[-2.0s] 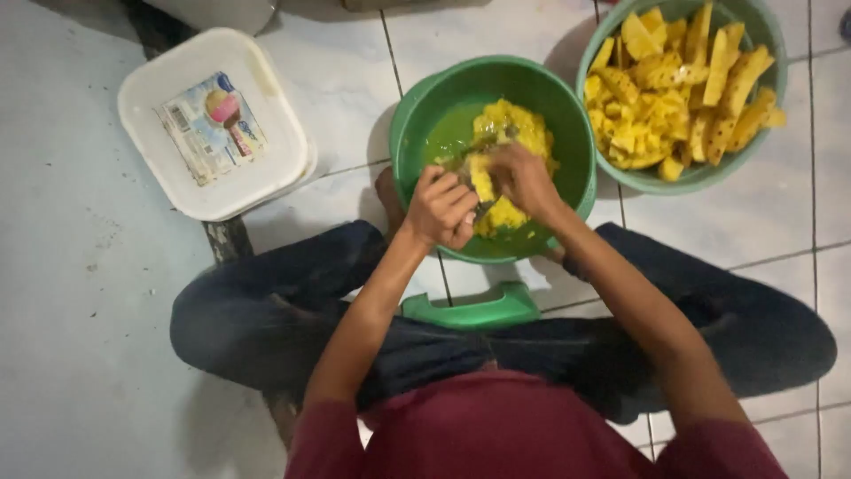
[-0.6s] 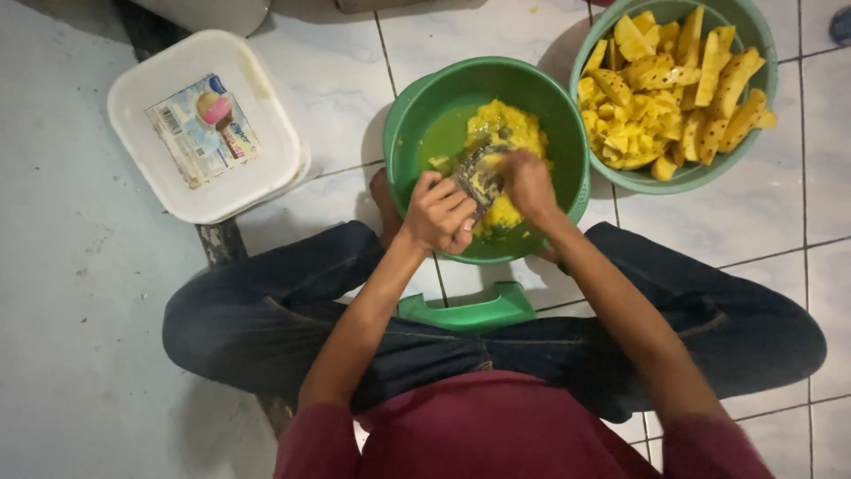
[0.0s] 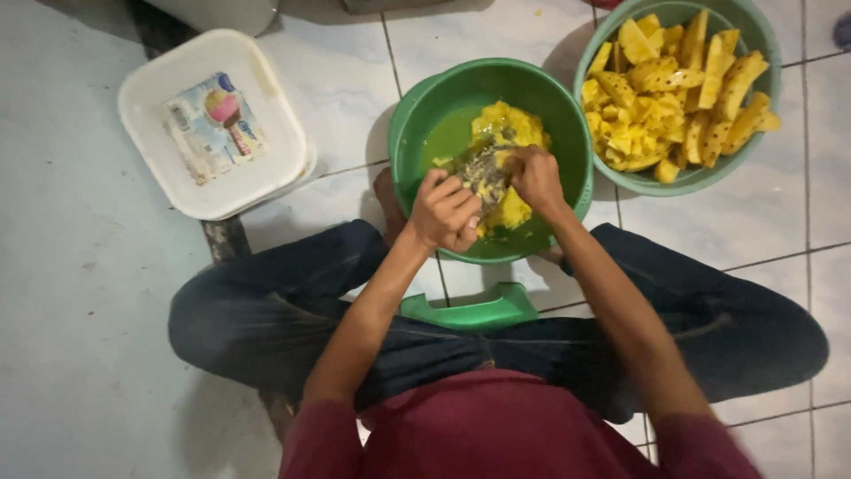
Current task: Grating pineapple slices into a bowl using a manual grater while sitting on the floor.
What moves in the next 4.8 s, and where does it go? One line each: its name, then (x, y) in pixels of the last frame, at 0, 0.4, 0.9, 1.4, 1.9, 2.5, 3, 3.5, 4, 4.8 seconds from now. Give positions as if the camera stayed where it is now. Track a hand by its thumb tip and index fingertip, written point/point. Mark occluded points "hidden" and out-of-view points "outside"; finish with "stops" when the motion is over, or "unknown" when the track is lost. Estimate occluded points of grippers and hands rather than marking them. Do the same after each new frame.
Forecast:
small pineapple chunk: (504, 158) (500, 171) (503, 158) (512, 156) hidden hidden hidden hidden hidden (537, 181)
right hand: (511, 162)/(511, 162) (507, 180)/(501, 177) (508, 169)/(503, 170) (519, 165)/(518, 160) (507, 176)/(499, 169) (520, 164)/(515, 158) (517, 168)/(513, 166) (517, 170)/(514, 169) (549, 187)/(547, 184) (536, 198)/(536, 189)

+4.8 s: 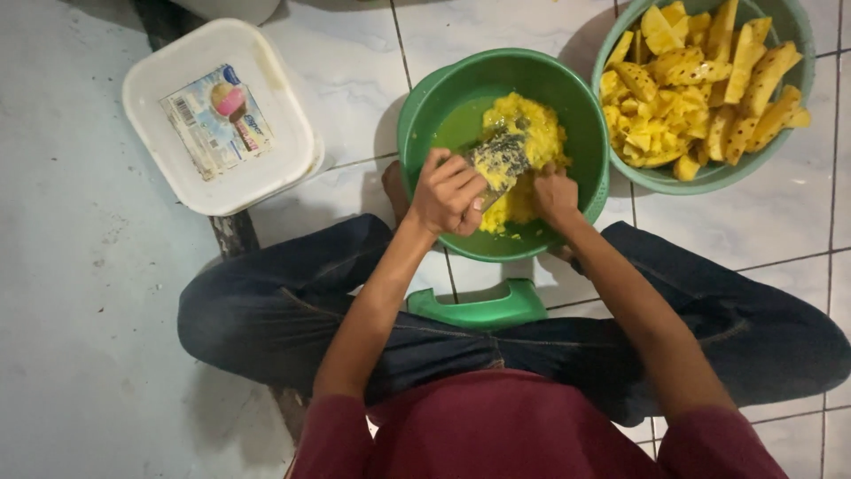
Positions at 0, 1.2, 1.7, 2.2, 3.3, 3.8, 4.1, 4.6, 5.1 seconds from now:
small pineapple chunk: (544, 170) (528, 162) (521, 153) (513, 142) hidden (503, 159) (521, 150) (512, 150) (517, 138)
right hand: (542, 187)/(543, 178) (541, 163)/(538, 148) (528, 157)/(526, 141) (525, 151)/(515, 137) (511, 159)/(510, 153) (503, 165)/(498, 161) (528, 152)/(524, 125) (519, 161)/(513, 146) (522, 150)/(523, 143)

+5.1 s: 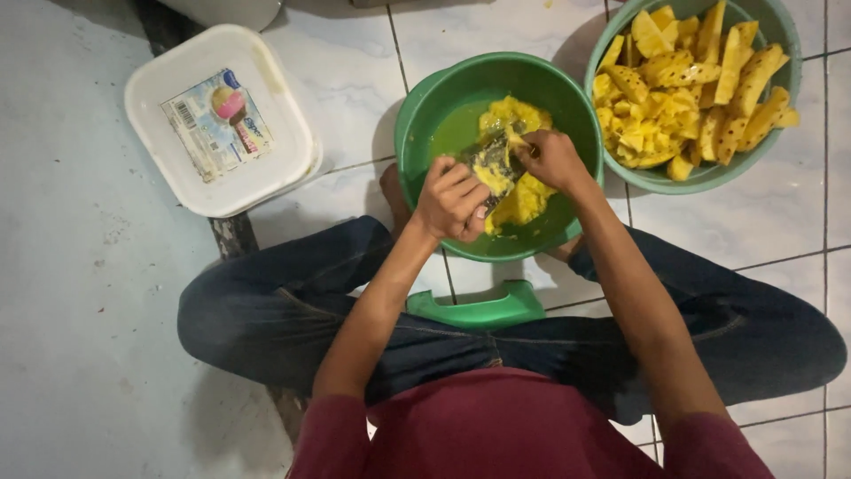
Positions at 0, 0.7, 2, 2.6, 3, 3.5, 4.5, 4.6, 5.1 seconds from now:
small pineapple chunk: (517, 144) (512, 149) (510, 156) (524, 157) (516, 161) (514, 165) (514, 152) (511, 158) (528, 159)
right hand: (523, 155)/(523, 148) (513, 159)/(518, 145) (513, 161)/(515, 154) (532, 159)/(530, 150) (522, 169)/(525, 152) (520, 168)/(518, 155) (518, 155)/(515, 159) (516, 158)/(512, 170) (533, 167)/(531, 169)

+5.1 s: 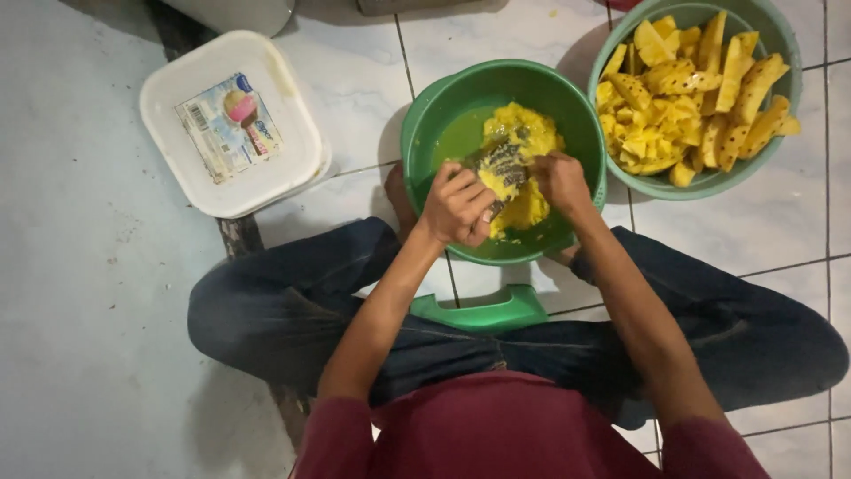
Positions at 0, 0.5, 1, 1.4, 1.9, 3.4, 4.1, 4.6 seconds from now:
small pineapple chunk: (532, 166) (503, 174) (526, 161) (546, 166) (514, 176) (548, 176) (512, 176) (515, 176)
right hand: (537, 174)/(535, 176) (510, 185)/(501, 169) (538, 168)/(527, 161) (549, 173)/(544, 168) (526, 181)/(514, 171) (567, 157)/(555, 162) (518, 175)/(511, 173) (523, 179)/(518, 178)

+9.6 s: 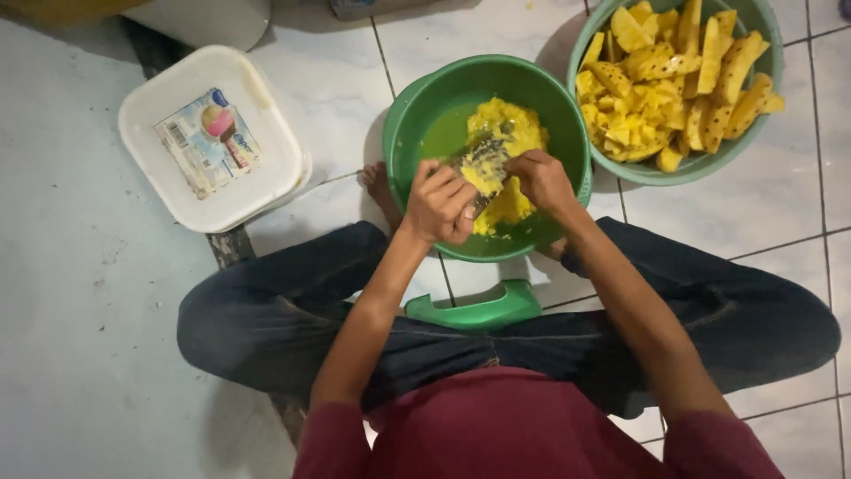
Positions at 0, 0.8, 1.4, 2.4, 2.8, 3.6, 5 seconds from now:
small pineapple chunk: (508, 168) (513, 166) (506, 171) (506, 168) (491, 167) hidden hidden
right hand: (519, 168)/(509, 168) (516, 169)/(512, 162) (506, 178)/(507, 169) (511, 167)/(507, 163) (495, 168)/(492, 160) (643, 121)/(627, 104) (673, 99)/(682, 75)

